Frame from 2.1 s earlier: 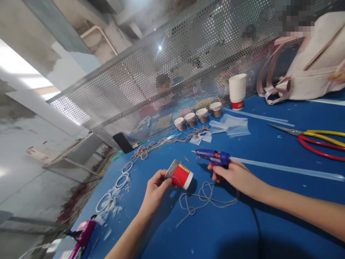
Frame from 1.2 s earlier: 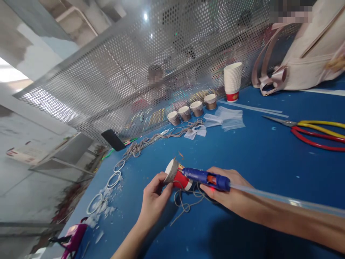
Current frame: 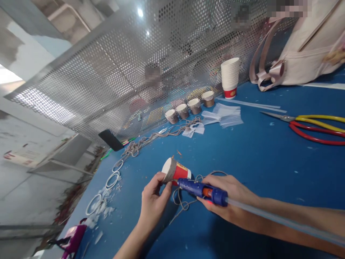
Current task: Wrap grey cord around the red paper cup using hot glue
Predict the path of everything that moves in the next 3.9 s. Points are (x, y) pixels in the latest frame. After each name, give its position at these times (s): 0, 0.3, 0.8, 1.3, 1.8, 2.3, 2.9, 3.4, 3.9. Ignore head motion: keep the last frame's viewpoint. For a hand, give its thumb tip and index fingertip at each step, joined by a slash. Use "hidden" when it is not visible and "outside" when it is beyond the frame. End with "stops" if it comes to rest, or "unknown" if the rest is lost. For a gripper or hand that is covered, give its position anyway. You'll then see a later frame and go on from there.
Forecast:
red paper cup: (177, 171) (177, 172) (176, 177) (176, 178) (177, 182) (169, 175) (180, 188) (184, 193) (187, 198)
blue hot glue gun: (204, 191) (205, 192) (207, 188) (208, 184) (209, 176) (210, 150) (214, 154) stops
length of grey cord: (182, 201) (182, 201) (182, 201) (183, 201) (185, 203) (198, 191) (182, 211) (184, 216) (189, 195)
left hand: (170, 183)/(172, 184) (171, 183)/(173, 184) (170, 183)/(173, 186) (169, 184)/(172, 186) (166, 184)/(168, 185) (162, 180)/(163, 179) (173, 194)/(175, 200) (179, 198)/(181, 205) (180, 200)/(183, 203)
right hand: (204, 197)/(202, 194) (204, 197)/(203, 195) (206, 194)/(204, 192) (205, 191)/(207, 191) (204, 183)/(211, 188) (207, 155)/(210, 156) (192, 203)/(196, 201) (194, 202)/(195, 203) (196, 197)/(195, 202)

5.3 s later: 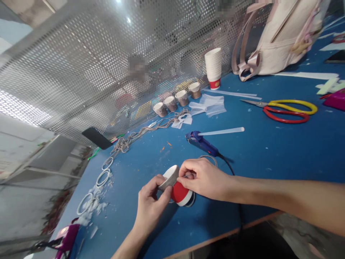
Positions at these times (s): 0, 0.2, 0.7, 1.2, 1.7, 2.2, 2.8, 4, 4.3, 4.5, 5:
red paper cup: (179, 188) (179, 188) (178, 187) (179, 188) (175, 170) (176, 174) (162, 163) (168, 166) (170, 166) stops
blue hot glue gun: (200, 142) (200, 142) (200, 142) (200, 142) (200, 142) (200, 142) (200, 142) (196, 169) (196, 171) (196, 168) (194, 178)
length of grey cord: (177, 179) (177, 179) (176, 178) (177, 177) (190, 196) (190, 197) (189, 178) (185, 194) stops
left hand: (170, 185)/(168, 195) (169, 186)/(167, 196) (170, 187)/(167, 197) (168, 186)/(170, 192) (169, 183)/(174, 181) (172, 184)/(173, 182) (159, 175)/(159, 171) (164, 175)/(166, 172) stops
right hand: (182, 179)/(184, 182) (181, 179)/(183, 182) (182, 178)/(183, 181) (182, 175)/(181, 179) (181, 176)/(181, 178) (181, 176)/(183, 181) (205, 156)/(212, 157) (190, 176)/(197, 178) (191, 176)/(197, 178) (191, 176)/(198, 178) (191, 182)/(197, 183)

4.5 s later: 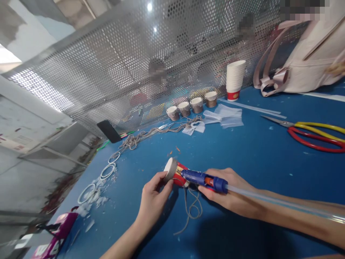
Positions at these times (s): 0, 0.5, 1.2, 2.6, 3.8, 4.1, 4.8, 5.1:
red paper cup: (177, 173) (179, 172) (177, 173) (177, 176) (175, 170) (173, 173) (176, 182) (178, 187)
blue hot glue gun: (206, 181) (203, 191) (206, 185) (208, 178) (211, 148) (212, 150) (214, 155) (214, 155)
length of grey cord: (191, 206) (191, 206) (191, 206) (191, 206) (196, 190) (196, 192) (186, 217) (188, 217)
left hand: (172, 181)/(174, 178) (172, 181)/(174, 178) (171, 182)/(173, 180) (170, 183)/(172, 184) (169, 179)/(170, 172) (166, 180)/(168, 171) (172, 191)/(178, 186) (174, 194)/(178, 190)
right hand: (201, 188)/(207, 192) (200, 195)/(206, 197) (202, 190)/(205, 190) (202, 185)/(213, 191) (207, 151)/(209, 154) (219, 159)/(227, 162) (185, 188)/(187, 196) (184, 201)/(186, 198)

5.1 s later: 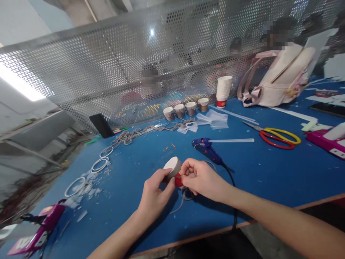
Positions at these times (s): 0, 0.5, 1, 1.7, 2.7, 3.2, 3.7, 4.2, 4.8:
red paper cup: (176, 172) (177, 179) (178, 180) (179, 177) (185, 183) (180, 175) (175, 165) (176, 168) (180, 185)
length of grey cord: (184, 195) (182, 199) (183, 199) (185, 196) (185, 203) (189, 196) (192, 180) (191, 181) (187, 198)
left hand: (172, 178)/(175, 176) (172, 179)/(176, 178) (169, 180)/(173, 182) (172, 177)/(171, 188) (176, 181)/(177, 184) (174, 177)/(173, 181) (170, 172)/(170, 174) (167, 170)/(169, 174) (169, 175)/(173, 180)
right hand: (181, 182)/(183, 179) (183, 175)/(185, 179) (184, 174)/(185, 178) (184, 172)/(185, 177) (184, 169)/(185, 176) (183, 173)/(183, 178) (213, 153)/(219, 157) (208, 158)/(213, 161) (178, 173)/(181, 173)

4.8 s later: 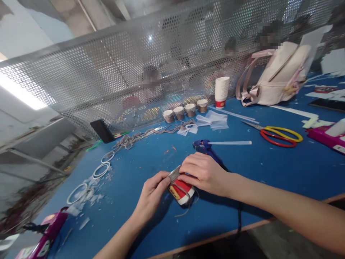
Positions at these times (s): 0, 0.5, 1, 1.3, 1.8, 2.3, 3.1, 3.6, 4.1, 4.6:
red paper cup: (181, 189) (180, 193) (184, 196) (183, 193) (169, 164) (168, 163) (178, 158) (178, 159) (178, 161) (178, 163)
blue hot glue gun: (205, 149) (205, 149) (205, 149) (205, 149) (205, 149) (202, 147) (202, 164) (201, 168) stops
length of grey cord: (189, 202) (186, 207) (183, 209) (185, 208) (191, 180) (190, 182) (189, 184) (189, 185) (188, 186) (187, 187)
left hand: (170, 179)/(175, 183) (172, 181)/(176, 189) (175, 187)/(177, 191) (174, 183)/(177, 190) (161, 175)/(166, 169) (164, 171)/(168, 167) (175, 164)/(181, 161) (176, 165)/(181, 161) (174, 167)/(180, 164) (172, 170)/(177, 167)
right hand: (179, 177)/(182, 177) (180, 179)/(182, 182) (181, 184)/(181, 179) (182, 178)/(180, 178) (211, 155)/(222, 162) (201, 151)/(202, 154) (199, 168)/(206, 172) (198, 171)/(205, 174) (199, 172)/(205, 175) (199, 170)/(210, 175)

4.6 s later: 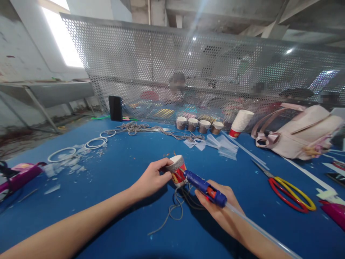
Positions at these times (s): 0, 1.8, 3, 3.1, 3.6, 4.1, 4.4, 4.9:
red paper cup: (178, 170) (172, 165) (178, 185) (179, 185) (179, 186) (177, 174) (177, 175) (179, 190)
blue hot glue gun: (206, 189) (215, 165) stops
length of grey cord: (178, 201) (182, 195) (170, 208) (170, 207) (171, 206) (171, 201) (172, 200) (170, 205)
left hand: (170, 174)/(175, 175) (166, 169)/(172, 164) (175, 181)/(185, 182) (175, 179)/(184, 182) (180, 180)/(188, 185) (175, 176)/(183, 180) (176, 176)/(183, 178) (181, 178)/(179, 181)
right hand: (198, 189)/(207, 200) (212, 170)/(217, 176) (186, 180)/(185, 181) (187, 182)/(184, 182) (185, 182)/(185, 191) (185, 183)/(183, 186) (185, 182)/(182, 189) (184, 185)/(187, 198)

